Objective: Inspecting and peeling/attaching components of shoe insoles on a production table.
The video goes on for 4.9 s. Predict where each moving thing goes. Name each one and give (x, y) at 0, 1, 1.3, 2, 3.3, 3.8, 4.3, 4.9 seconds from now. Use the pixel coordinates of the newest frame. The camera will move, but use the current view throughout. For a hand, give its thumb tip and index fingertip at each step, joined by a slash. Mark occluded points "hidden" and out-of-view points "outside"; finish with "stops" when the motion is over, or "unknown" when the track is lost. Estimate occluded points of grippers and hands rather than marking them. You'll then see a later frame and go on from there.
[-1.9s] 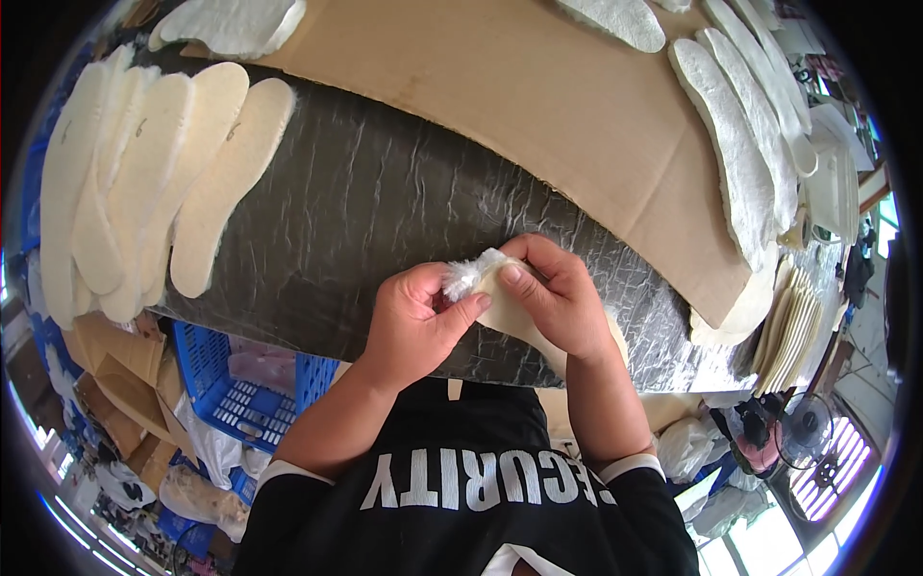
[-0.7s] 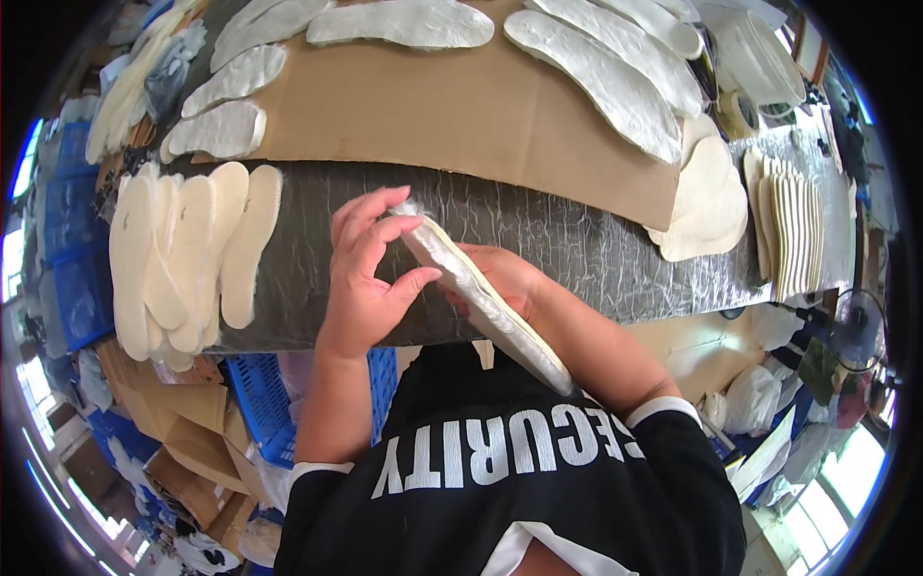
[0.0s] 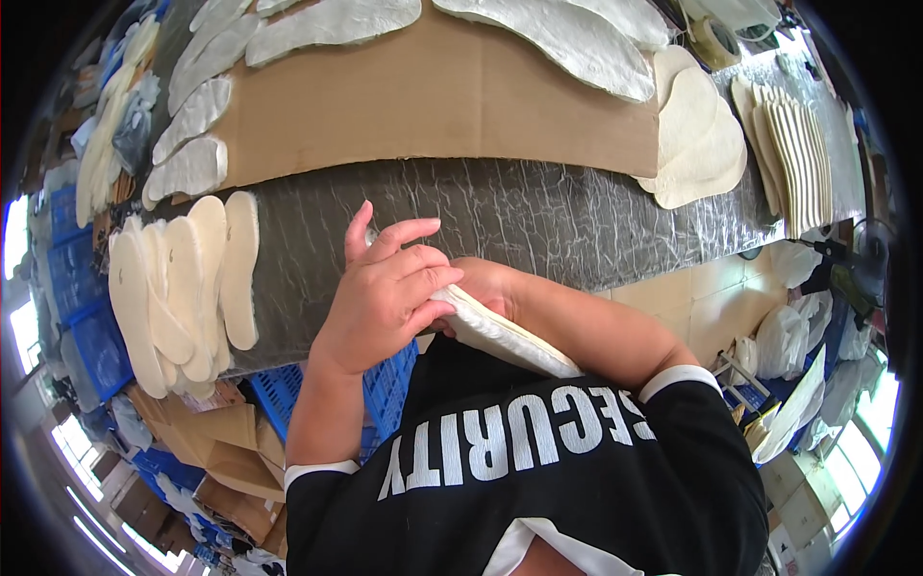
fleece-lined cream insole: (476, 317) (414, 301) (454, 277) (141, 147) (150, 143) stops
white fleece insole layer: (187, 170) (187, 170) (187, 170) (187, 170) (401, 209) (476, 256) (508, 264) (616, 256)
left hand: (448, 310)/(444, 289) (389, 302)/(369, 280) (377, 280)/(383, 241) (109, 194)/(106, 175) (501, 260)/(503, 247) (538, 253)/(542, 242) (542, 239)/(542, 234) (478, 190)/(484, 191)
right hand: (415, 285)/(404, 300) (445, 307)/(437, 292) (459, 301)/(468, 288) (461, 274)/(457, 235) (515, 236)/(511, 223) (580, 256)/(579, 227) (598, 253)/(600, 237) (616, 231)/(619, 228)

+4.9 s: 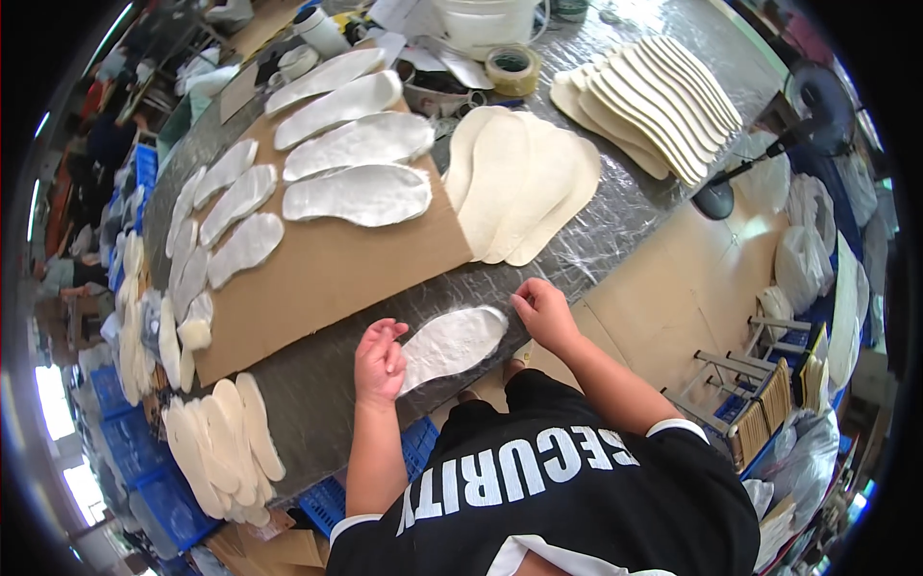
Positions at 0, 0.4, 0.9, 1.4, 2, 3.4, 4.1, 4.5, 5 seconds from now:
large brown cardboard sheet: (296, 238) (296, 238) (296, 238) (253, 217) (250, 216) (287, 238) stops
left hand: (382, 328)/(386, 327) (493, 265)/(482, 252) (472, 291)/(474, 256) (433, 314)/(398, 317) (431, 292)/(402, 296) (489, 67)/(457, 53) (513, 257)/(503, 220) (472, 278)/(456, 241) (478, 253)/(475, 248)
right hand: (513, 301)/(517, 296) (518, 262)/(515, 246) (516, 277)/(513, 254) (526, 289)/(523, 271) (528, 294)/(527, 278) (563, 275)/(562, 259) (556, 274)/(554, 259) (525, 283)/(519, 268) (507, 288)/(501, 258)

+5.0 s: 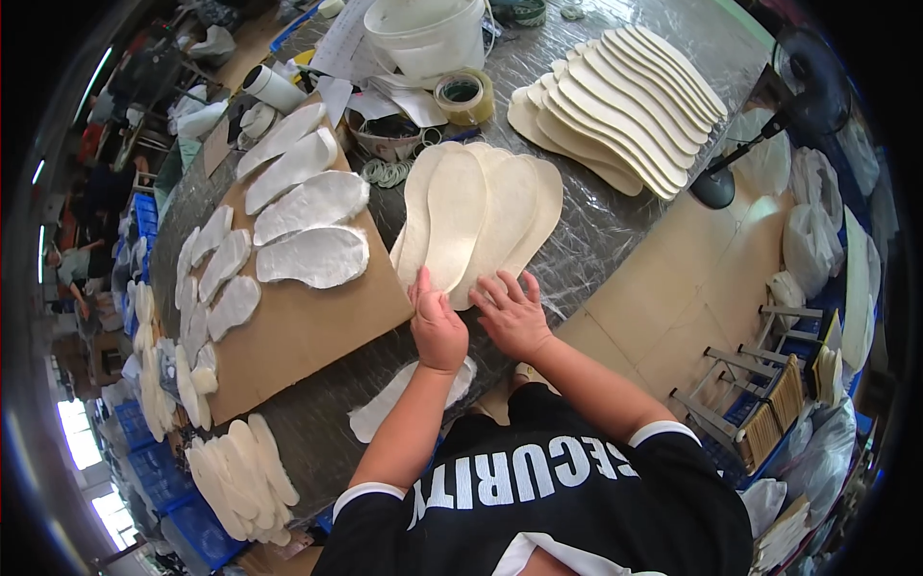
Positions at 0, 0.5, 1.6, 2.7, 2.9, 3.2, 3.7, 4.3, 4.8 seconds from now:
white fleece insole layer: (397, 403) (397, 403) (370, 425) (450, 372) (457, 370) (457, 373) (457, 385) stops
cream felt insole marked 6: (453, 223) (486, 291) (316, 459) (413, 394) (418, 393) stops
left hand: (444, 295)/(440, 291) (350, 317)/(367, 310) (352, 476)/(323, 456) (395, 438)/(371, 385) (399, 437)/(374, 384) (397, 437)/(374, 384) (401, 433)/(379, 380) stops
right hand: (482, 322)/(472, 294) (533, 286)/(525, 258) (405, 425)/(386, 395) (471, 378)/(458, 357) (472, 378)/(457, 359) (471, 385)/(457, 375) (471, 380)/(456, 365) stops

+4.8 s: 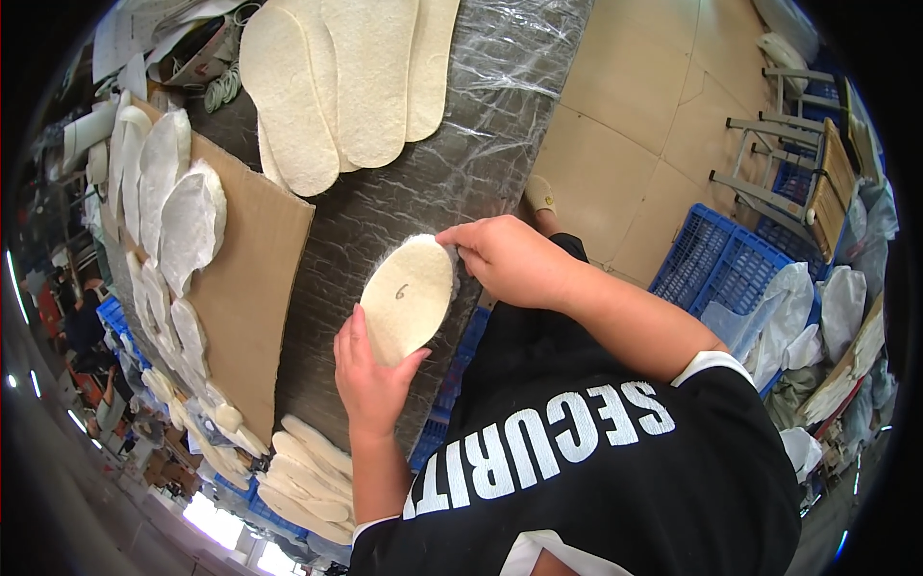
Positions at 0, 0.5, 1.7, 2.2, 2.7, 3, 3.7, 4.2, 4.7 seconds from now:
white fleece insole layer: (450, 274) (375, 269) (373, 292) (358, 345) (351, 369) (373, 361) (364, 355) stops
cream felt insole marked 6: (405, 304) (404, 308) (422, 315) (410, 330) (394, 333) (383, 349) (384, 340) (382, 338) (383, 345)
left hand: (422, 355)/(358, 307) (429, 355)/(364, 304) (388, 341)/(383, 344) (386, 368)/(366, 358) (371, 389)/(368, 383) (384, 371)/(389, 361) (377, 381)/(382, 378) (375, 383)/(378, 383) (387, 379)/(386, 377)
right hand: (466, 254)/(444, 241) (464, 338)/(387, 275) (484, 338)/(408, 275) (448, 349)/(375, 316) (422, 382)/(368, 383) (424, 373)/(358, 374) (421, 360)/(360, 357) (418, 359)/(358, 356) (419, 361)/(361, 373)

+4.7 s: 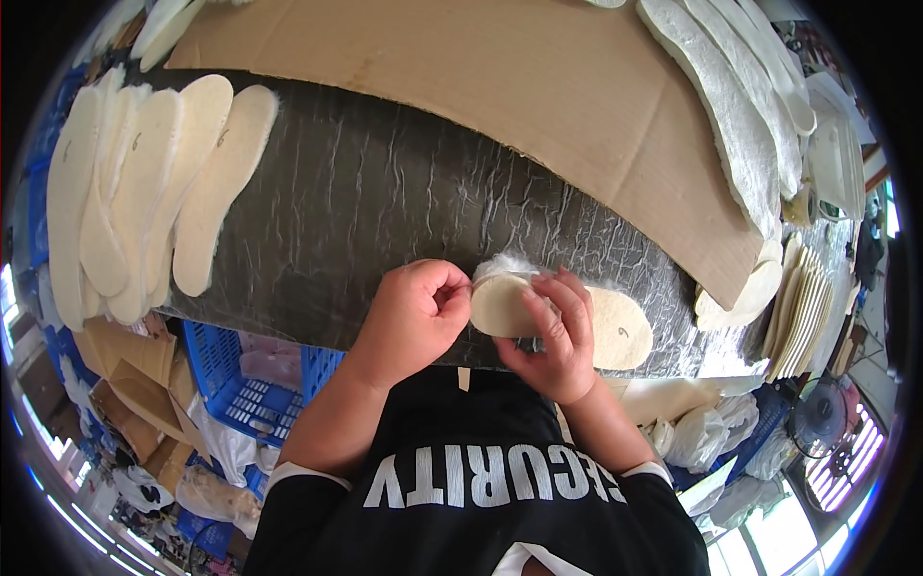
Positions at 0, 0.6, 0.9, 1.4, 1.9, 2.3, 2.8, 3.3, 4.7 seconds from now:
white fleece insole layer: (505, 268) (508, 268) (510, 268) (509, 269) (500, 273) (488, 265) (489, 255) (552, 392) (524, 375)
cream felt insole marked 6: (565, 317) (565, 318) (567, 317) (569, 317) (542, 314) (543, 312) (528, 320) (553, 353) (544, 354)
left hand: (459, 294)/(463, 294) (463, 297)/(465, 298) (467, 298)/(468, 301) (478, 308)/(475, 305) (448, 310)/(442, 300) (445, 301)/(437, 294) (436, 282)/(433, 270) (496, 341)/(524, 332) (480, 331)/(477, 322)
right hand: (506, 333)/(519, 292) (506, 335)/(518, 289) (507, 334)/(519, 287) (504, 331)/(518, 281) (533, 307)/(542, 264) (521, 301)/(524, 275) (519, 285)/(513, 287) (518, 290)/(485, 309) (513, 361)/(524, 338)

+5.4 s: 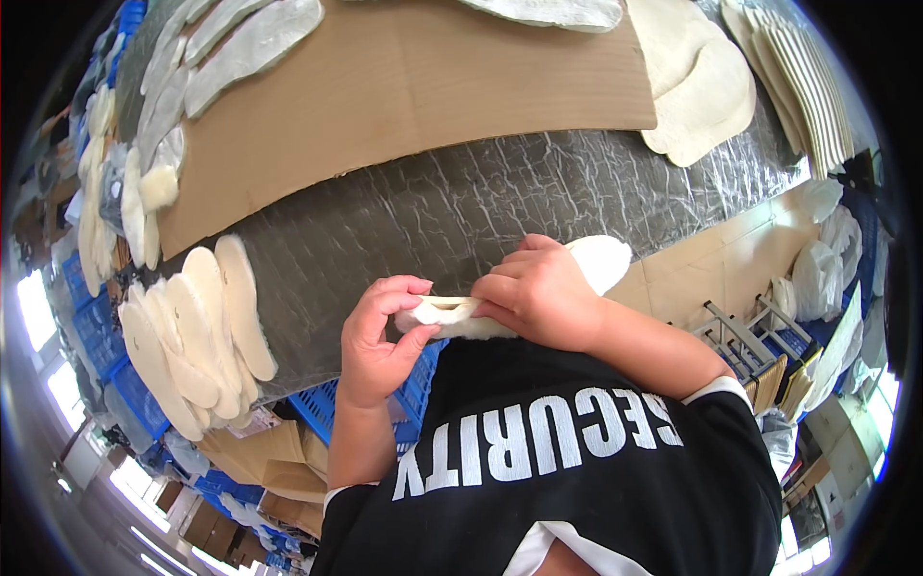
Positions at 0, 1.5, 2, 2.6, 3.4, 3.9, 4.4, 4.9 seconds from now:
white fleece insole layer: (483, 324) (482, 351) (480, 348) (477, 353) (482, 335) (475, 336) (476, 340) (477, 361)
cream felt insole marked 6: (505, 298) (502, 326) (503, 321) (505, 322) (493, 306) (493, 309) (497, 314) (497, 331)
left hand: (437, 323)/(421, 310) (455, 354)/(448, 343) (452, 345)/(453, 340) (460, 346)/(443, 344) (455, 334)/(448, 336) (441, 324)/(433, 323) (445, 327)/(433, 329) (460, 349)/(442, 350)
right hand: (483, 316)/(486, 299) (491, 353)/(494, 335) (493, 348)/(499, 331) (488, 350)/(487, 329) (491, 326)/(501, 315) (493, 331)/(505, 321) (499, 335)/(500, 323) (493, 354)/(494, 343)

